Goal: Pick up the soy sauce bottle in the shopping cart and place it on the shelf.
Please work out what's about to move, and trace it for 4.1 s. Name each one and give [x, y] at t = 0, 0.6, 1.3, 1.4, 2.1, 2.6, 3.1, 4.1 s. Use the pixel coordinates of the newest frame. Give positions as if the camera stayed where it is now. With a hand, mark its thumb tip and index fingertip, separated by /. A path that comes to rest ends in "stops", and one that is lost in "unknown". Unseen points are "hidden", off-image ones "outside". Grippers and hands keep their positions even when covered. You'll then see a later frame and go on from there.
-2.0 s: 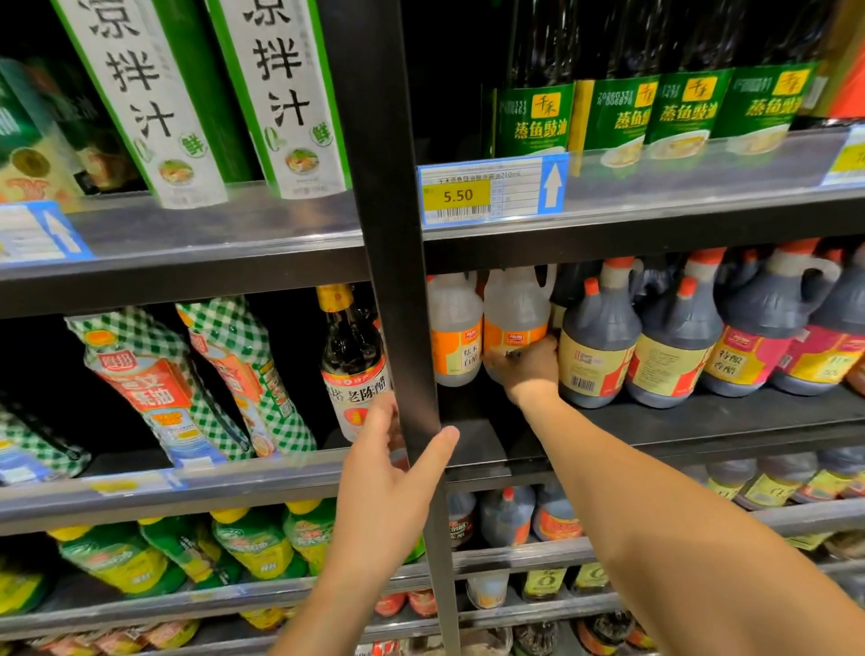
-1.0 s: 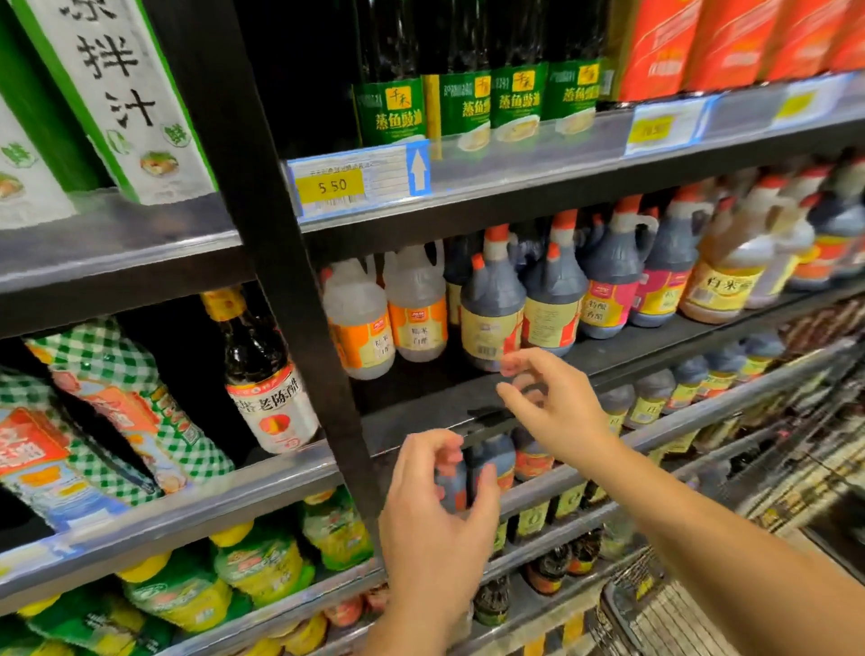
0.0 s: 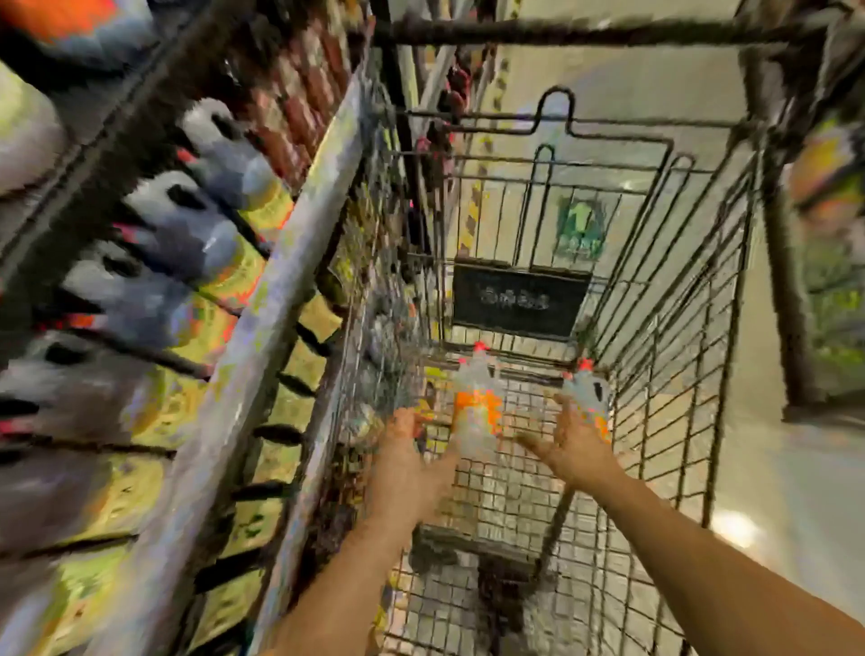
clear jug with orange label: [476, 406] [475, 399] [456, 420] [452, 419] [263, 514] hidden hidden hidden
clear jug with orange label: [587, 403] [573, 410] [563, 423] [556, 427] [456, 439] hidden hidden hidden
left hand: [458, 439]/[418, 409] [500, 416]/[453, 395] [479, 438]/[440, 411] [476, 439]/[437, 411] [348, 562]/[233, 479] unknown
right hand: [517, 429]/[557, 398] [547, 432]/[598, 407] [536, 423]/[582, 424] [527, 430]/[571, 427] [410, 498]/[455, 407] unknown

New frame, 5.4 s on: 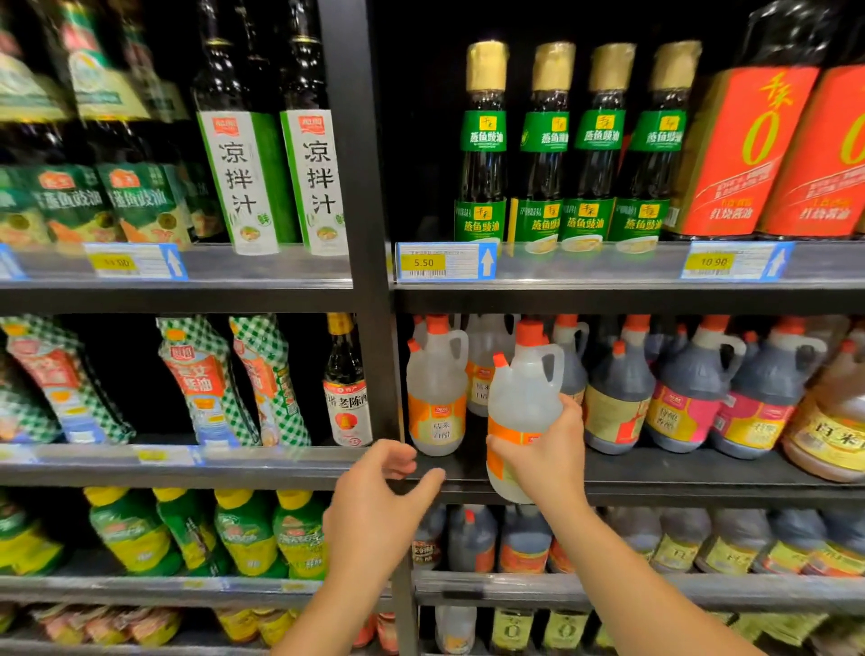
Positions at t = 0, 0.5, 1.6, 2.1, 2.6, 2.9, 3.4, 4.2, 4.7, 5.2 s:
clear jug with orange label: [523, 413] [505, 403] [502, 390] stops
left hand: [443, 469]/[416, 460] [427, 453]/[399, 414] [430, 493]/[407, 458] [631, 613]/[617, 570] outside outside outside outside outside outside
right hand: [488, 439]/[531, 397] [468, 425]/[532, 398] [495, 433]/[550, 411] [666, 638]/[735, 637] outside outside outside outside outside outside

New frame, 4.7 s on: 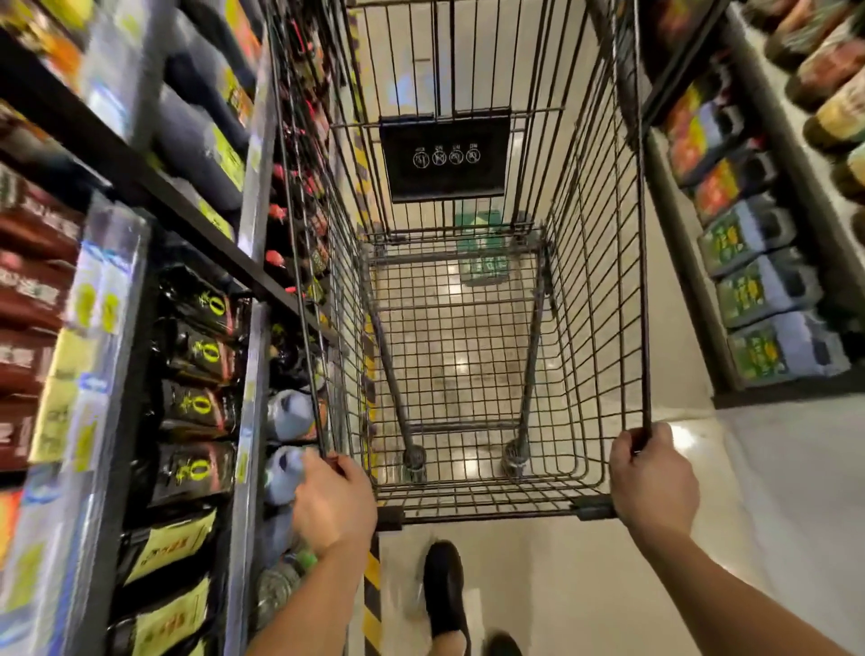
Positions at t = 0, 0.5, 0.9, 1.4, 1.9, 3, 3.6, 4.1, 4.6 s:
wire shopping cart: [459, 281] [465, 258] [460, 253] [460, 253] hidden hidden hidden hidden hidden
left hand: [340, 459]/[329, 469] [359, 440]/[335, 448] [323, 446]/[268, 437] unknown
right hand: [627, 435]/[633, 448] [618, 407]/[634, 418] [563, 350]/[582, 325] unknown

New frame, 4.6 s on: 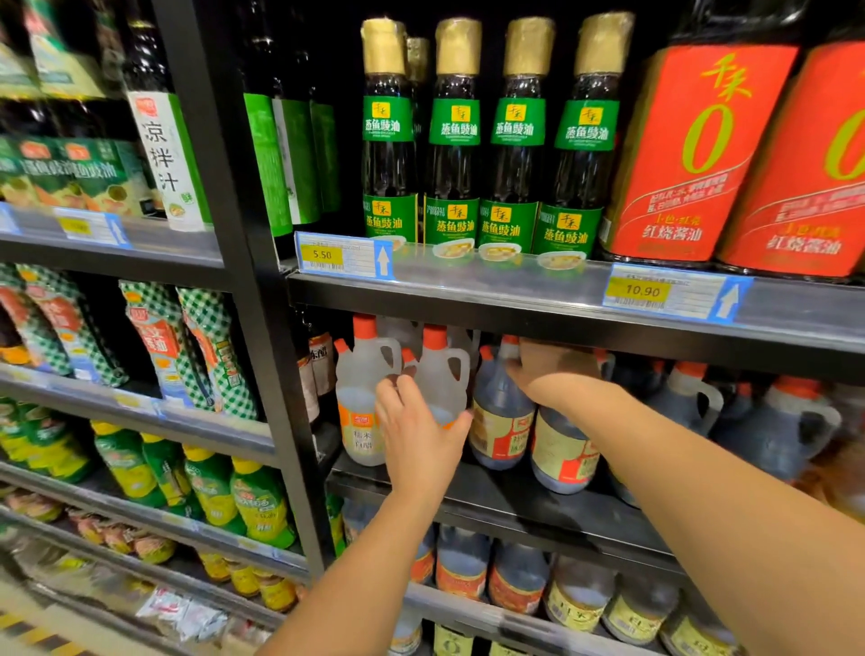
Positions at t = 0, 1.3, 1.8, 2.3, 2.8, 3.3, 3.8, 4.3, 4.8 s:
dark jug with cream and red label: [566, 436] [566, 436] [569, 431] [569, 429] [577, 432] [580, 438] [585, 443] [599, 433] [599, 433]
dark jug with pink label: [672, 413] [672, 413] [672, 413] [672, 413] [672, 413] [672, 413] [672, 413] [665, 444] [657, 444]
left hand: [470, 411]/[418, 387] [452, 415]/[419, 398] [509, 421]/[456, 385] [535, 434]/[496, 408] [533, 432]/[494, 407] [532, 434]/[492, 414] [540, 431]/[494, 404] [628, 454]/[573, 422] [617, 459]/[573, 428]
right hand: [508, 358]/[508, 339] [512, 372]/[520, 392] [567, 379]/[580, 357] [579, 364]/[591, 355] [588, 367]/[600, 374] [585, 376]/[601, 371] [592, 392]/[615, 408] [675, 375]/[689, 377] [661, 379]/[671, 380]

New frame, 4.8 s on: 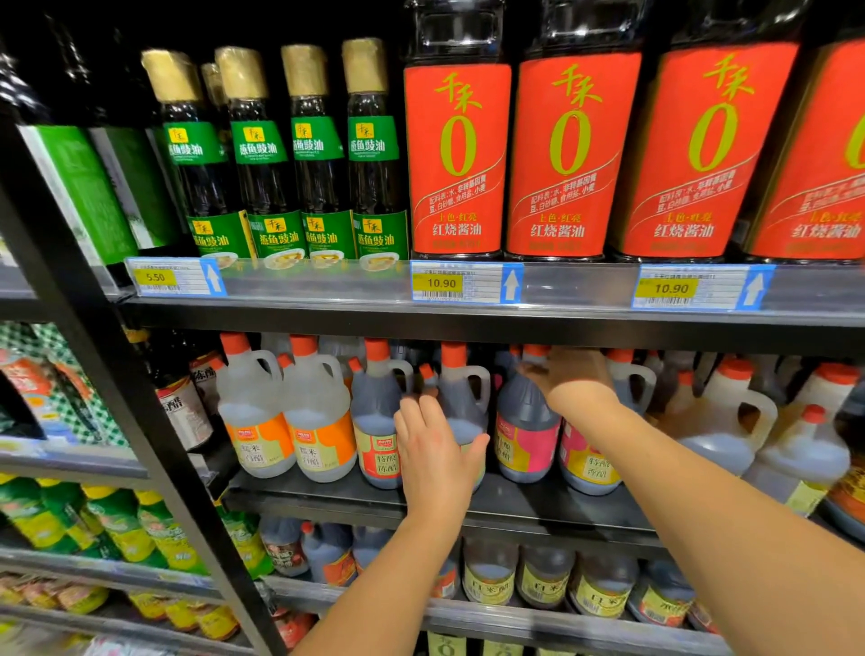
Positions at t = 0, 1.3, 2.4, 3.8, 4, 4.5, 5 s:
dark jug with pink label: [597, 440] [597, 440] [612, 430] [606, 436] [616, 423] stops
amber jug with yellow label: [711, 423] [711, 423] [711, 423] [711, 423] [711, 423] [702, 447] [697, 450]
left hand: [481, 438]/[439, 415] [489, 438]/[435, 404] [562, 441]/[510, 413] [563, 442]/[508, 411] [582, 440]/[525, 398] [663, 462]/[607, 413] [658, 456]/[598, 421]
right hand: [518, 360]/[534, 358] [529, 387]/[539, 355] [598, 361]/[608, 360] [616, 385]/[625, 388] [650, 388]/[682, 410] [722, 399]/[762, 404] [732, 396]/[739, 411]

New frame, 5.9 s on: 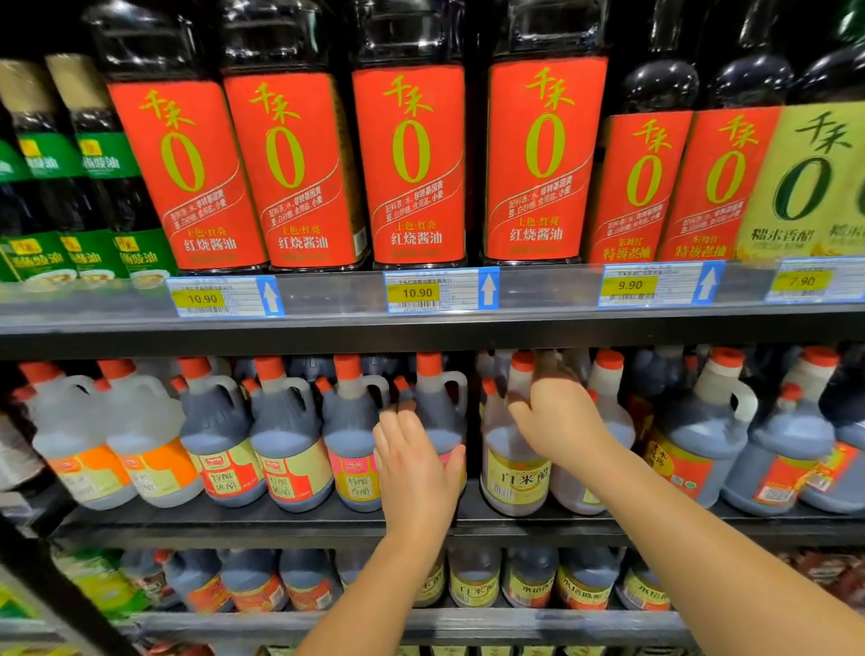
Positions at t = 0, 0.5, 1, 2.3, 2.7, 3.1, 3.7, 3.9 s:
left hand: [458, 450]/[421, 432] [457, 452]/[420, 433] [471, 455]/[420, 414] [542, 470]/[503, 417] [542, 469]/[503, 418] [541, 469]/[503, 420] [547, 468]/[505, 417] [564, 472]/[514, 414]
right hand: [512, 391]/[528, 398] [515, 393]/[531, 403] [529, 391]/[549, 400] [601, 416]/[641, 429] [592, 416]/[626, 414] [590, 414]/[628, 394] [590, 415]/[629, 390] [610, 409]/[647, 401]

